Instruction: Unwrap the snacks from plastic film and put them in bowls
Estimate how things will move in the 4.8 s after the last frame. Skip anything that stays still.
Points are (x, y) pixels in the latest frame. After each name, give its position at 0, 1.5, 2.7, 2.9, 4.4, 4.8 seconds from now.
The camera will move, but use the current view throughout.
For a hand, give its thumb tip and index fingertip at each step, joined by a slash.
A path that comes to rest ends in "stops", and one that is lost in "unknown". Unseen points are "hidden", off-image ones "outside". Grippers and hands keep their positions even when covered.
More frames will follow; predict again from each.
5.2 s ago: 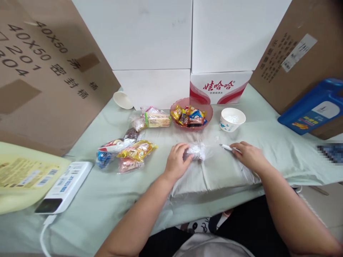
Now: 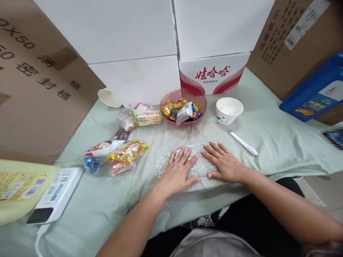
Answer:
clear plastic film: (188, 161) (192, 155) (194, 154) (192, 157) (195, 165) (196, 165)
left hand: (195, 177)/(195, 155) (164, 161)/(164, 163) (169, 156)/(167, 151) (183, 162)/(183, 156) (192, 158)/(192, 155) (191, 159)/(193, 148)
right hand: (208, 173)/(204, 150) (224, 164)/(220, 158) (221, 158)/(221, 156) (225, 165)/(223, 167) (204, 190)/(198, 181) (205, 182)/(201, 181)

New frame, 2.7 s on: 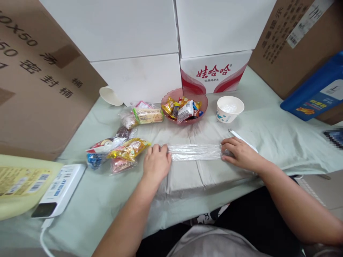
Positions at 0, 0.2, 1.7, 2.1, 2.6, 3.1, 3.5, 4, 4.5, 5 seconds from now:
clear plastic film: (195, 152) (192, 154) (196, 162) (197, 163) (197, 159) (198, 157) (196, 156) (225, 101) hidden hidden
left hand: (169, 153)/(167, 148) (183, 159)/(184, 153) (192, 155)/(193, 153) (191, 157)/(193, 146) (192, 158)/(191, 146) (196, 162)/(198, 160) (193, 162)/(196, 161) (189, 158)/(191, 157) (191, 158)/(191, 157) (192, 160)/(192, 158)
right hand: (222, 155)/(221, 153) (225, 163)/(223, 165) (204, 187)/(198, 178) (205, 179)/(202, 178) (201, 162)/(200, 163) (197, 151)/(199, 151) (200, 157)/(196, 155) (227, 106)/(225, 105) (219, 98)/(221, 102) (152, 118)/(146, 103)

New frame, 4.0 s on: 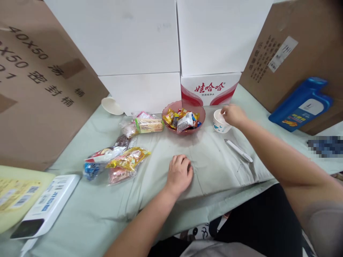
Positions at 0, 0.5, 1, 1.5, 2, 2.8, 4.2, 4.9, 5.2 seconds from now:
white utility knife: (239, 151) (239, 151) (239, 151) (239, 151) (228, 149) (237, 151) stops
green-edged cracker packet: (149, 126) (149, 126) (149, 126) (178, 156) (193, 159) (199, 163) (198, 152) (198, 152) (201, 150)
clear plastic film: (148, 125) (148, 125) (147, 125) (176, 154) (194, 158) (198, 162) (192, 160) (193, 163) (195, 165)
left hand: (189, 166)/(191, 166) (191, 167)/(191, 166) (192, 169)/(192, 167) (190, 171)/(192, 165) (192, 168)/(195, 158) (190, 163)/(193, 163) (186, 193)/(189, 195) (188, 177)/(188, 158) (188, 180)/(185, 156)
right hand: (224, 117)/(221, 117) (216, 111)/(218, 114) (154, 127)/(149, 114) (186, 158)/(181, 154) (229, 151)/(223, 145) (206, 166)/(202, 151) (211, 158)/(206, 143) (204, 160)/(199, 148) (209, 158)/(198, 145)

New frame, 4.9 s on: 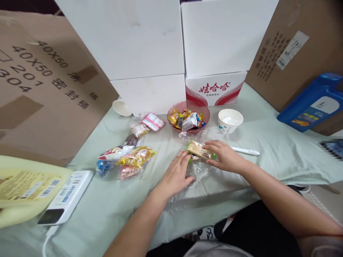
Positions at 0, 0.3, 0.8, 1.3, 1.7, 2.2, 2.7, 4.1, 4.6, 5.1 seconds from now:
green-edged cracker packet: (202, 151) (204, 150) (205, 151) (193, 101) (192, 107) (195, 108) stops
clear plastic film: (197, 163) (199, 164) (197, 164) (207, 161) (207, 159) (198, 169) (204, 167) (198, 166) (202, 170) (200, 176)
left hand: (192, 177)/(192, 157) (192, 180)/(188, 155) (193, 181)/(190, 159) (194, 183)/(191, 160) (194, 181)/(192, 160) (180, 181)/(179, 171) (208, 191)/(207, 167) (186, 220)/(190, 195) (180, 201)/(182, 195) (174, 183)/(175, 185)
right hand: (207, 160)/(203, 148) (213, 158)/(202, 145) (215, 160)/(202, 145) (195, 100)/(194, 100) (203, 108)/(205, 102) (218, 172)/(214, 169) (204, 144)/(205, 141) (232, 177)/(228, 176) (234, 167)/(230, 171) (229, 169)/(227, 172)

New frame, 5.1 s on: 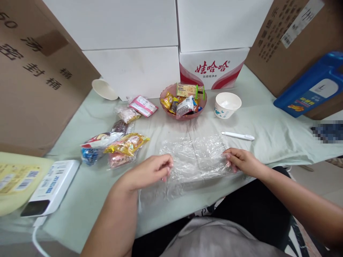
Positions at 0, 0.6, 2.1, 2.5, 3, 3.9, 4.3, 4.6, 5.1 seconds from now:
clear plastic film: (196, 161) (195, 153) (197, 152) (196, 151) (197, 152) (200, 154) (201, 162) (205, 162) (200, 155)
left hand: (170, 169)/(170, 171) (168, 144)/(167, 139) (181, 166)/(177, 145) (172, 168)/(172, 170) (169, 150)/(169, 150) (189, 157)/(190, 151) (215, 186)/(213, 165) (213, 180)/(217, 177) (196, 156)/(191, 143)
right hand: (225, 154)/(222, 157) (224, 146)/(223, 136) (219, 177)/(212, 148) (230, 163)/(230, 164) (226, 149)/(226, 151) (228, 150)/(230, 151) (229, 179)/(224, 171) (225, 168)/(214, 170) (218, 171)/(211, 173)

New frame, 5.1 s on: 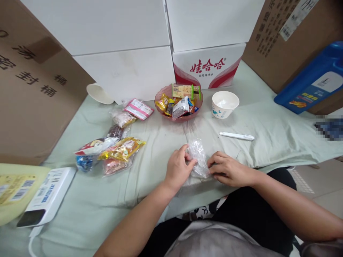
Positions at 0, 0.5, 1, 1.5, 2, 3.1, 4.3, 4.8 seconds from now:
film-wrapped yellow snack packet: (122, 149) (122, 149) (122, 149) (122, 149) (122, 149) (122, 149) (122, 149) (135, 148)
left hand: (194, 159)/(188, 146) (195, 159)/(190, 150) (192, 163)/(192, 157) (190, 170)/(190, 172) (193, 183)/(193, 175) (191, 163)/(194, 162) (177, 154)/(178, 152) (138, 151)/(138, 143)
right hand: (216, 175)/(209, 177) (213, 162)/(208, 161) (202, 161)/(194, 155) (202, 161)/(194, 156) (205, 181)/(199, 173) (199, 171)/(194, 164) (212, 104)/(219, 106) (232, 137)/(231, 132)

